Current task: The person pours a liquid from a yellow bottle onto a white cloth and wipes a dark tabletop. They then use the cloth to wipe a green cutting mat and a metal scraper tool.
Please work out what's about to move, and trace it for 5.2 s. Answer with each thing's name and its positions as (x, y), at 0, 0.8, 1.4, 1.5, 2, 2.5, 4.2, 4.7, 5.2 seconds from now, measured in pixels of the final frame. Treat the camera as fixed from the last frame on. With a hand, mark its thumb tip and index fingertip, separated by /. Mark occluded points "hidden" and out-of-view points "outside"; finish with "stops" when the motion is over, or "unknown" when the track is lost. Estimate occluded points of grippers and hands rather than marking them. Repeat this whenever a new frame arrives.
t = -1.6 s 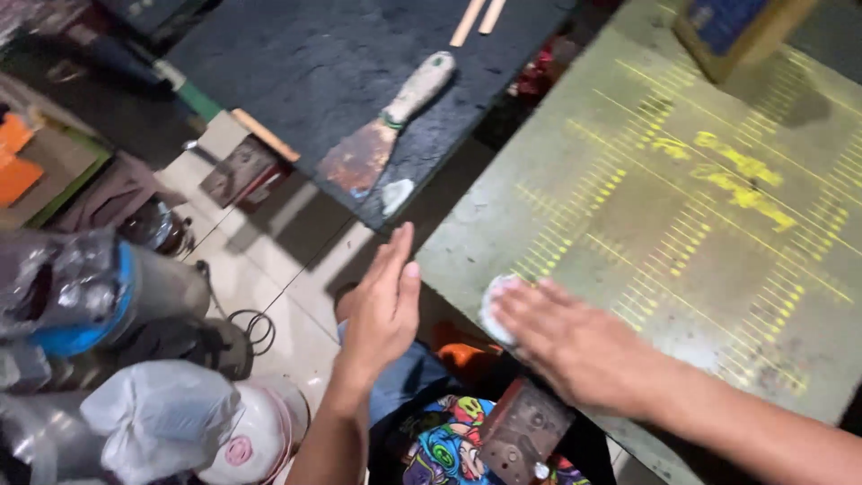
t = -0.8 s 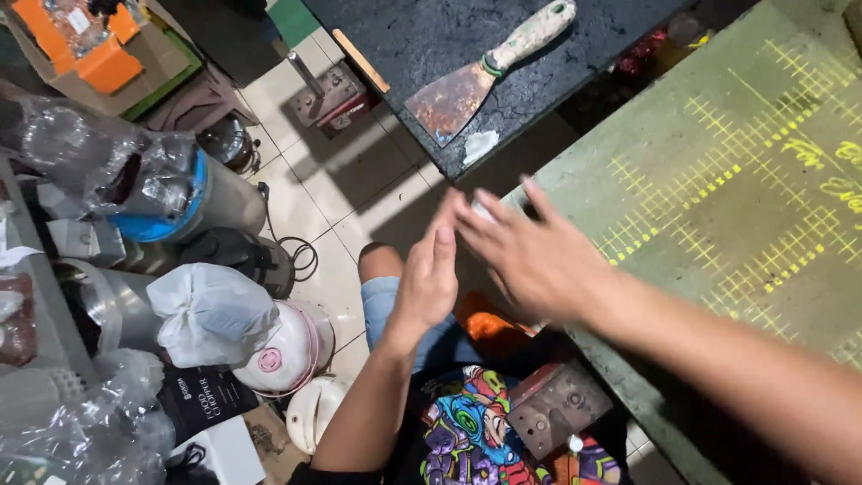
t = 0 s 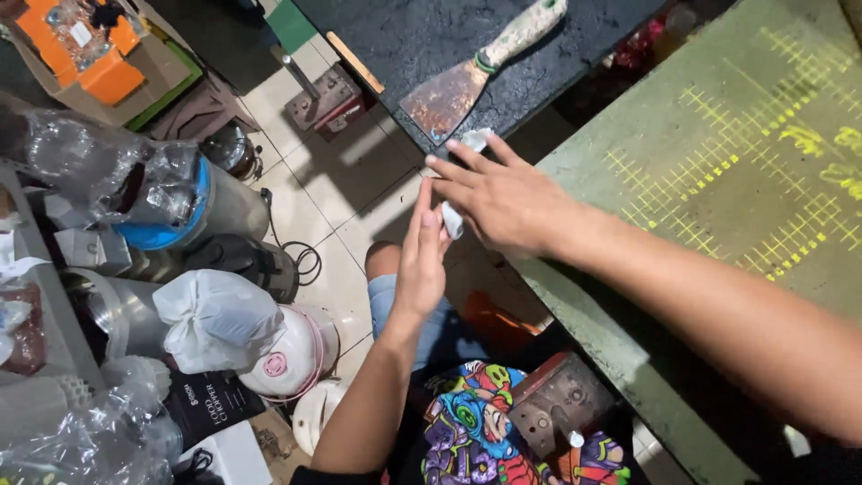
white cloth: (454, 216) (610, 304) (605, 360) (590, 342) (606, 371) (605, 248) (582, 226) (517, 215) (480, 102)
rusty metal scraper: (481, 65) (481, 65) (481, 65) (481, 65) (481, 65) (481, 65) hidden (687, 359) (678, 341)
left hand: (430, 210)/(426, 175) (521, 260)/(533, 231) (506, 257)/(515, 221) (499, 254)/(510, 216) (516, 265)/(525, 230) (603, 310)/(587, 229) (568, 256)/(574, 236) (500, 194)/(487, 172) (475, 92)/(463, 74)
right hand: (468, 213)/(432, 187) (631, 321)/(587, 276) (656, 403)/(597, 373) (630, 378)/(578, 346) (655, 432)/(610, 407) (616, 252)/(618, 258) unknown

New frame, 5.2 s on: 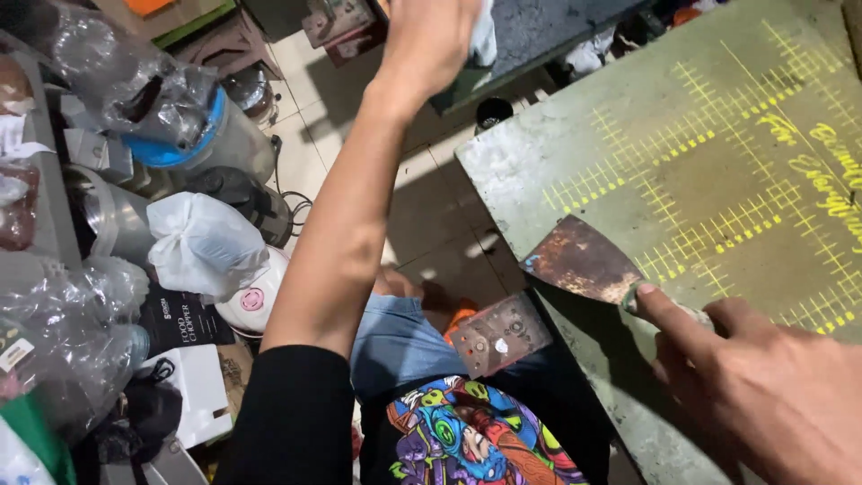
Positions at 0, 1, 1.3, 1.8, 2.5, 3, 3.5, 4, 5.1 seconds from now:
white cloth: (482, 34) (452, 30) stops
rusty metal scraper: (622, 288) (602, 254) (596, 264) (588, 281) (556, 204) (520, 121) (638, 242) (598, 84) (629, 229)
left hand: (480, 26)/(474, 12) (481, 257)/(475, 223) (474, 249)/(468, 214) (456, 250)/(449, 212) (439, 239)/(429, 201) (449, 239)/(443, 198) (470, 207)/(458, 156) (482, 245)/(494, 196) (522, 235)/(525, 178)
right hand: (654, 357)/(649, 290) (636, 339)/(625, 255) (654, 326)/(617, 256) (619, 383)/(606, 269) (590, 259)/(578, 199) (558, 162)/(550, 131) (683, 300)/(667, 248) (642, 138)/(632, 87) (721, 252)/(718, 197)

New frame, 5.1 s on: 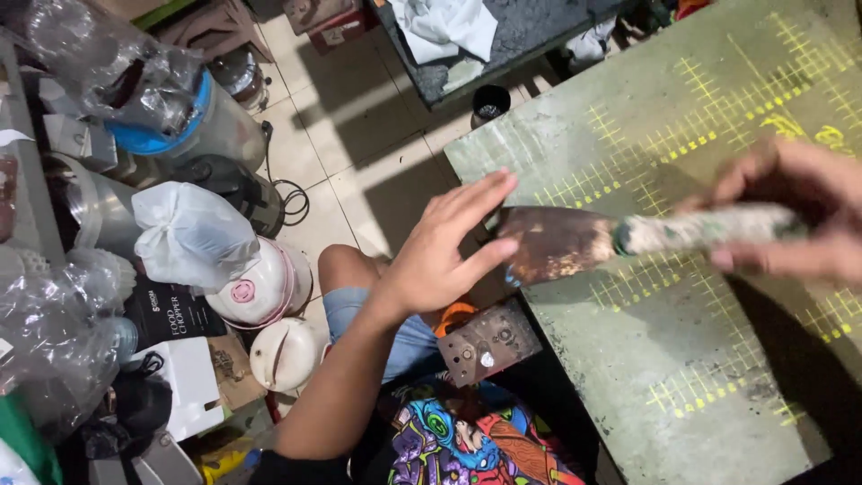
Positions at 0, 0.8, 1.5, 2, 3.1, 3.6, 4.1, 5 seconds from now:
rusty metal scraper: (622, 237) (554, 181) (559, 194) (538, 200) (555, 259) (587, 252) (595, 244) (598, 261)
left hand: (510, 244)/(515, 182) (539, 258)/(520, 245) (511, 211)/(522, 176) (495, 204)/(509, 176) (497, 206)/(516, 176) (495, 206)/(517, 174) (494, 207)/(514, 176) (441, 258)/(455, 273)
right hand: (718, 263)/(718, 205) (517, 110)/(520, 108) (545, 93)/(563, 92) (524, 89)/(544, 94) (525, 174)/(535, 146) (569, 164)/(579, 144) (582, 164)/(593, 151) (587, 184)/(597, 174)

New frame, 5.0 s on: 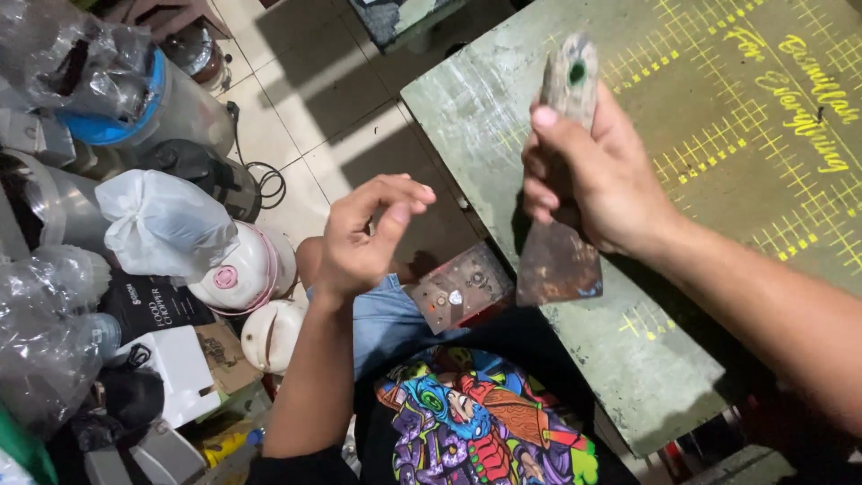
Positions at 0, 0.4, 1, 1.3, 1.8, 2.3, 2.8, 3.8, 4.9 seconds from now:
white cloth: outside outside outside outside outside (615, 81) (642, 338) (541, 287) (569, 312)
rusty metal scraper: (563, 195) (600, 201) (604, 213) (600, 220) (630, 58) (715, 129) stops
left hand: (405, 208)/(423, 224) (487, 259)/(511, 241) (489, 273)/(523, 243) (487, 270)/(523, 243) (413, 2)/outside (554, 116)/(589, 89) (599, 336)/(620, 293) (542, 214)/(555, 186) (461, 126)/(534, 117)
right hand: (542, 109)/(554, 102) (580, 120)/(593, 114) (574, 151)/(584, 138) (570, 159)/(579, 150) (603, 84)/(615, 49) (656, 100)/outside (618, 343)/(600, 312) (545, 314)/(524, 290) (545, 328)/(555, 324)

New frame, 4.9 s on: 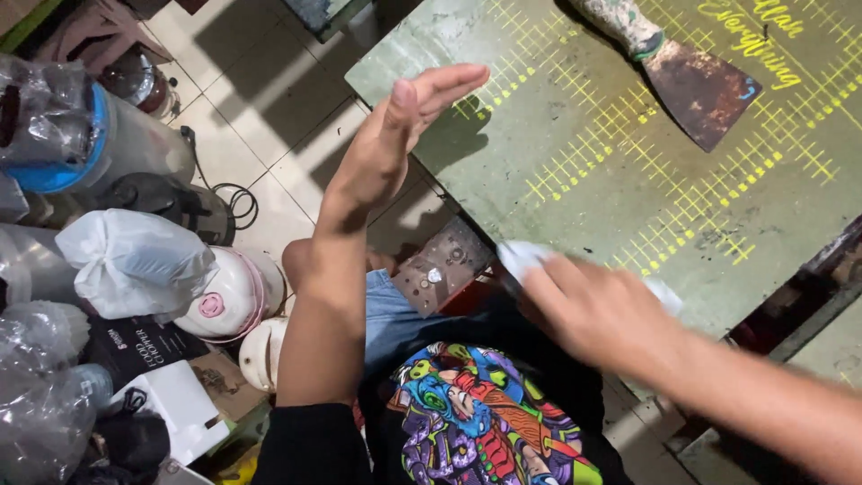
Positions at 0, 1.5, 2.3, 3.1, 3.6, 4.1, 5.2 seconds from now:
white cloth: (552, 269) (673, 240) (771, 166) (638, 248) (754, 207) (770, 149) outside
rusty metal scraper: (660, 57) (660, 57) (660, 57) (660, 57) (660, 57) (657, 38) outside
left hand: (401, 90)/(481, 74) (572, 300)/(603, 218) (549, 267)/(588, 203) (597, 284)/(657, 216) (596, 280)/(645, 218) (584, 45)/outside (399, 79)/(387, 66)
right hand: (532, 290)/(542, 285) (662, 249)/(670, 243) (714, 212)/(726, 215) (648, 256)/(655, 249) (707, 228)/(726, 232) (760, 149)/(784, 157) outside/(596, 0)

